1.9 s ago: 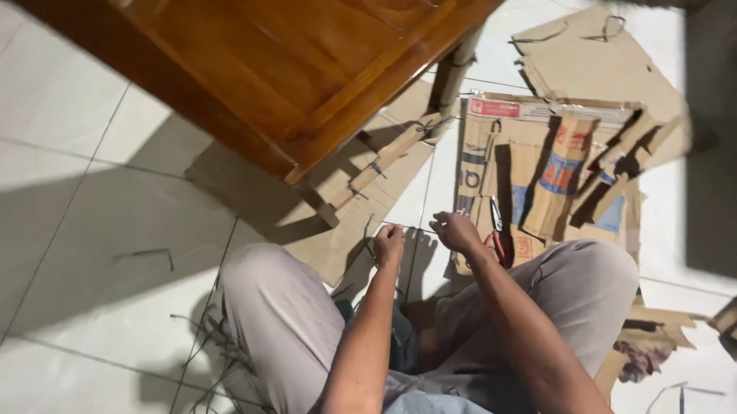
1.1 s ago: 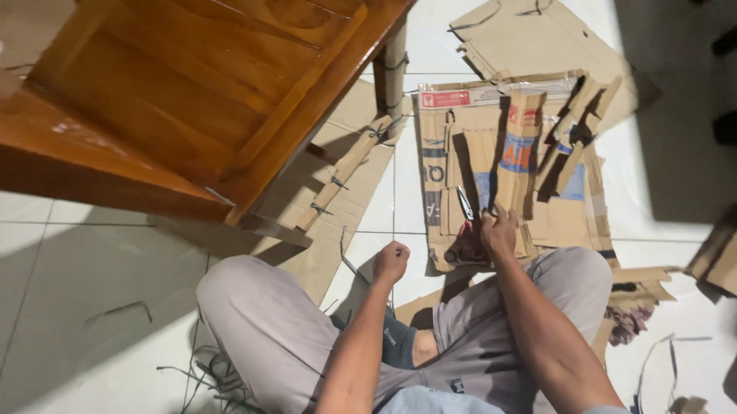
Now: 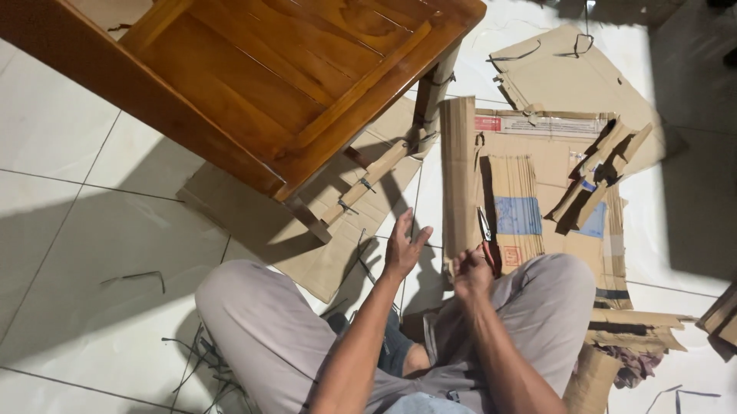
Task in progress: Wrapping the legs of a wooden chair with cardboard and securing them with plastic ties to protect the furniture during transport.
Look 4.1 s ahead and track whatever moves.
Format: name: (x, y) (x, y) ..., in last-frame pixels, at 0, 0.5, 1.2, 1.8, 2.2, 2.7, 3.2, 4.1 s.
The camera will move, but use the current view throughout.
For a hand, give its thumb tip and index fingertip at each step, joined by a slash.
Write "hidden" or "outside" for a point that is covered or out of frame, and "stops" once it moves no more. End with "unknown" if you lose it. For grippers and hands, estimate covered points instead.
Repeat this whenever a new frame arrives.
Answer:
folded cardboard strip with red and blue print: (459, 178) (400, 219) (353, 218) (299, 221) (292, 215) (293, 208) (295, 208) (289, 208)
black plastic tie: (366, 267) (366, 267) (366, 267) (366, 267) (366, 267) (366, 267) (366, 267) (359, 232)
left hand: (431, 226)/(411, 210) (406, 216)/(386, 204) (342, 220)/(340, 230) (294, 235)/(293, 240) (279, 217)/(272, 204) (322, 196)/(287, 186) (319, 196)/(280, 186) (317, 195)/(287, 182)
right hand: (476, 248)/(472, 249) (434, 264)/(424, 277) (389, 240)/(395, 237) (318, 241)/(321, 205) (303, 226)/(310, 197) (311, 227)/(310, 202) (364, 252)/(365, 247) (347, 205)/(341, 197)

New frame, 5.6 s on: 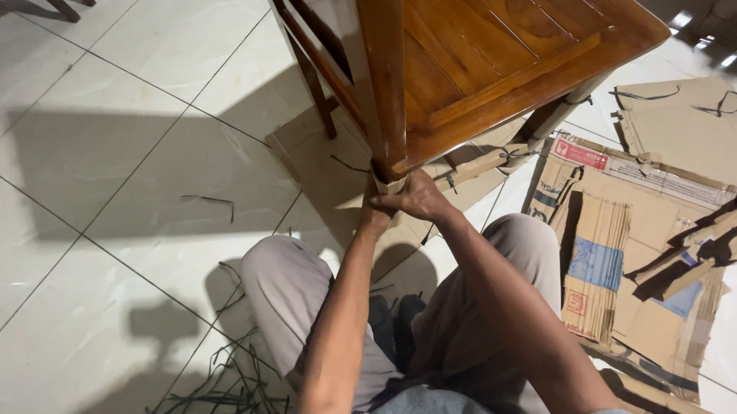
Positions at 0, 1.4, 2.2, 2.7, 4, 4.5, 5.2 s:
black plastic tie: (359, 170) (362, 202) (384, 201) (389, 203) (399, 201) (395, 204) (391, 201)
left hand: (400, 199)/(388, 169) (371, 183)/(372, 182) (377, 194)/(378, 196) (389, 201)/(391, 202) (405, 205)/(408, 201) (394, 210)/(397, 200) (396, 210)/(397, 207)
right hand: (374, 203)/(381, 180) (379, 201)/(389, 184) (392, 193)/(409, 191) (403, 197)/(403, 183) (411, 198)/(411, 193) (400, 199)/(402, 196) (400, 202)/(402, 204)

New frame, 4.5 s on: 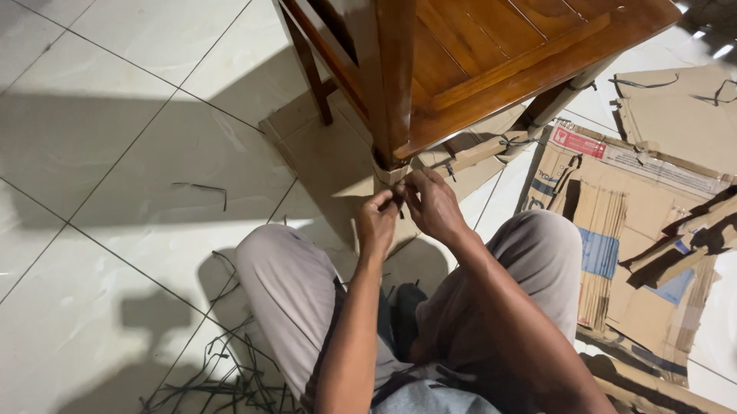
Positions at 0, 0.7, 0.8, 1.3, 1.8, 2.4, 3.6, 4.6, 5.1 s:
black plastic tie: (398, 199) (395, 196) (395, 194) (390, 196) (393, 196) (390, 197) (392, 196) (390, 185) (394, 184)
left hand: (395, 205)/(399, 195) (399, 205)/(400, 202) (396, 205)/(398, 203) (388, 202)/(389, 201) (387, 199)/(387, 202) (388, 194)/(384, 197) (392, 204)/(385, 191) (372, 192)/(376, 190) (382, 190)/(380, 190)
right hand: (403, 193)/(404, 190) (403, 197)/(405, 199) (404, 198)/(402, 203) (400, 202)/(398, 204) (399, 206)/(396, 198) (396, 203)/(396, 202) (400, 198)/(396, 193) (411, 188)/(406, 179) (415, 190)/(409, 181)

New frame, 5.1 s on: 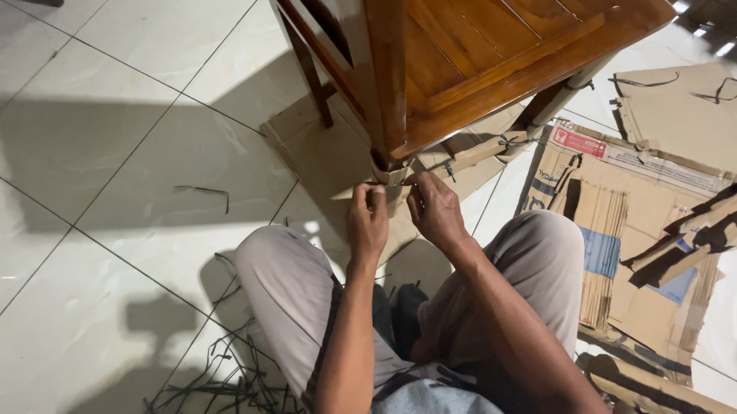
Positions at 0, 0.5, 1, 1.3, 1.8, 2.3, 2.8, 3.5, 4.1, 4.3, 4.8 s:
left hand: (381, 191)/(379, 191) (390, 189)/(393, 199) (396, 194)/(394, 207) (404, 195)/(402, 205) (385, 187)/(388, 196) (380, 183)/(382, 187) (379, 183)/(382, 186) (373, 182)/(379, 185) (372, 187)/(376, 193) (379, 186)/(374, 189) (387, 189)/(377, 192)
right hand: (414, 190)/(407, 182) (415, 183)/(408, 177) (422, 181)/(412, 173) (421, 183)/(405, 173) (421, 175)/(409, 172) (418, 195)/(418, 194) (423, 171)/(419, 176) (429, 160)/(428, 167) (412, 183)/(414, 184) (398, 193)/(410, 174) (425, 190)/(439, 184)

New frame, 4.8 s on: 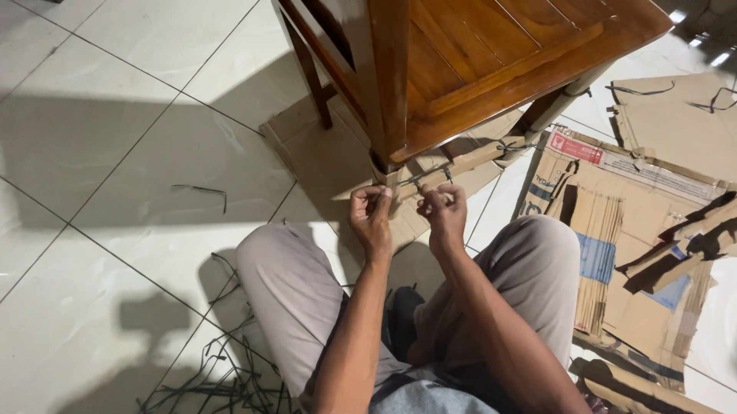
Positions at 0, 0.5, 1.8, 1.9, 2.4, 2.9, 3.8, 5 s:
left hand: (390, 190)/(380, 193) (392, 189)/(382, 191) (391, 192)/(397, 189) stops
right hand: (428, 192)/(441, 186) (402, 188)/(406, 182) (402, 197)/(398, 198) (403, 197)/(397, 200) (399, 197)/(396, 205) (404, 194)/(399, 197) (405, 190)/(400, 191) (403, 190)/(398, 191)

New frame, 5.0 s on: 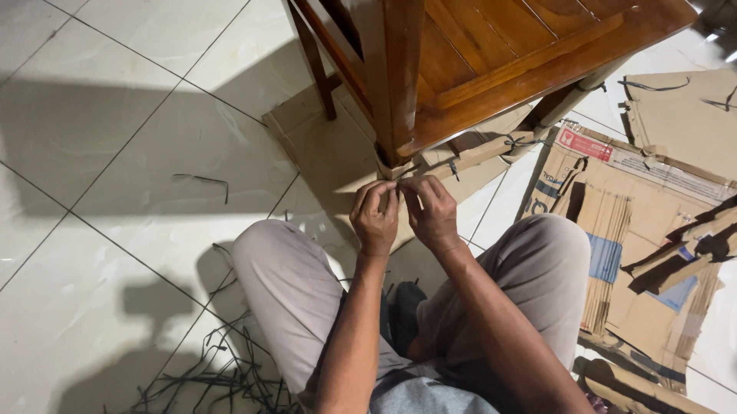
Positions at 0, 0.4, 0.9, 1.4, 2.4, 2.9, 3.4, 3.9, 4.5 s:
right hand: (406, 184)/(402, 185) (403, 187)/(397, 187) (398, 186)/(399, 183) (401, 187)/(400, 185) (400, 186)/(400, 187) (406, 187)/(409, 187) (411, 187)/(416, 192) (409, 192)/(416, 197) (404, 202)/(408, 214)

